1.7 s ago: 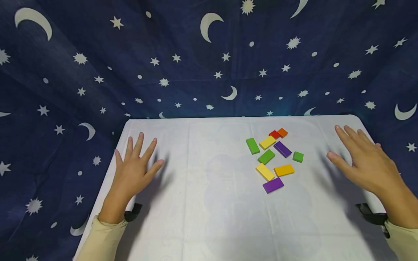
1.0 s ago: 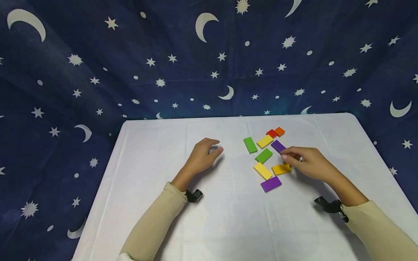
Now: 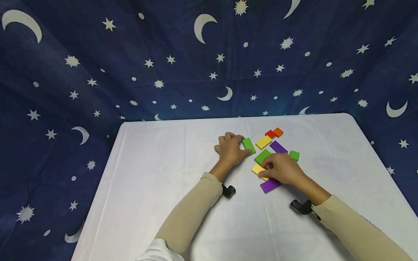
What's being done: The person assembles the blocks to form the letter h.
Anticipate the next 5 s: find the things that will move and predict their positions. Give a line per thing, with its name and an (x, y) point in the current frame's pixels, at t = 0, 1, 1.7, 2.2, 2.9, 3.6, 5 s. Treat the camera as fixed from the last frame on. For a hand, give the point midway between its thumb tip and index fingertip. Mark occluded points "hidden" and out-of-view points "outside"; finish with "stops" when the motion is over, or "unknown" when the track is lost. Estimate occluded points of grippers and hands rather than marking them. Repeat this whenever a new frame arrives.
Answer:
green rectangular block: (249, 146) (211, 164) (220, 177) (221, 181) stops
yellow rectangular block: (261, 172) (242, 149) (218, 149) (218, 155) (222, 159) (221, 161) (219, 163)
left hand: (250, 144) (212, 160) (219, 173) (220, 178) stops
right hand: (263, 174) (241, 146) (220, 145) (220, 153) (223, 157) (223, 160) (222, 162)

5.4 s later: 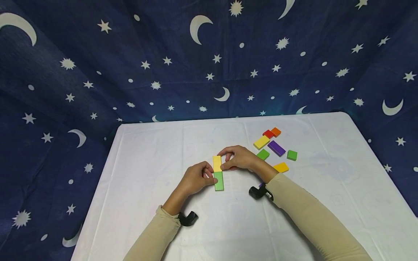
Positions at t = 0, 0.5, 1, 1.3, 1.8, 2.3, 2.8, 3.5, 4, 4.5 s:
green rectangular block: (263, 155) (263, 155) (263, 155) (263, 155) (263, 155) (263, 155) (263, 155) (259, 157) (257, 157) (247, 153)
right hand: (220, 163) (220, 164) (220, 164) (220, 164) (225, 157) (255, 148) (265, 154) (262, 155) (258, 154) (247, 151)

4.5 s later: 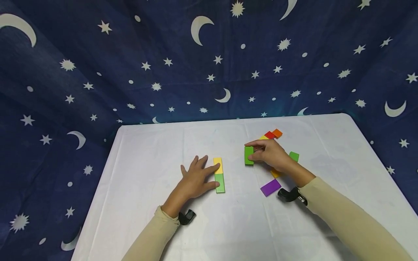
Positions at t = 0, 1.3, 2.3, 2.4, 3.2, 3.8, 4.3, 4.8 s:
green rectangular block: (249, 155) (221, 147) (217, 149) stops
right hand: (248, 152) (222, 144) (219, 145) (219, 145) (220, 148) stops

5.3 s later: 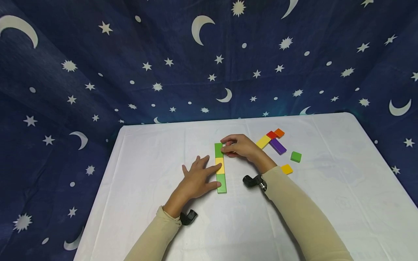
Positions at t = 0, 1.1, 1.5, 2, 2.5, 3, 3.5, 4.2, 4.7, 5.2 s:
yellow rectangular block: (263, 142) (263, 142) (263, 143) (262, 143) (261, 143) (255, 144) (243, 142) (231, 137) (223, 133) (219, 135)
right hand: (222, 147) (268, 140) (267, 142) (266, 143) (263, 143) (256, 144) (243, 140) (233, 134) (227, 130) (222, 133)

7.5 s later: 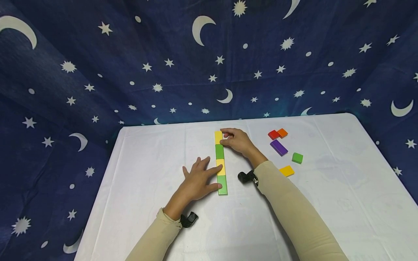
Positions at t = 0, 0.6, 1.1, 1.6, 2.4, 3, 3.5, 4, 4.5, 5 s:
right hand: (222, 136) (221, 136) (221, 136) (222, 134) (249, 124) (279, 140) (280, 145) stops

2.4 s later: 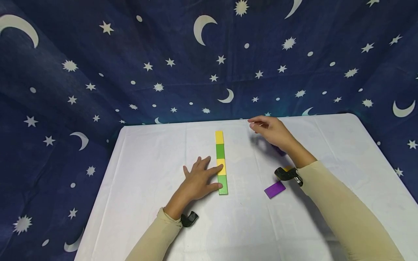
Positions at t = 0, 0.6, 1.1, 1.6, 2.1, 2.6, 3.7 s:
purple rectangular block: (280, 151) (280, 151) (280, 151) (279, 148) (282, 149) (279, 150) (265, 170)
right hand: (250, 124) (280, 140) (281, 146) (280, 147) (282, 147) (280, 146) (265, 166)

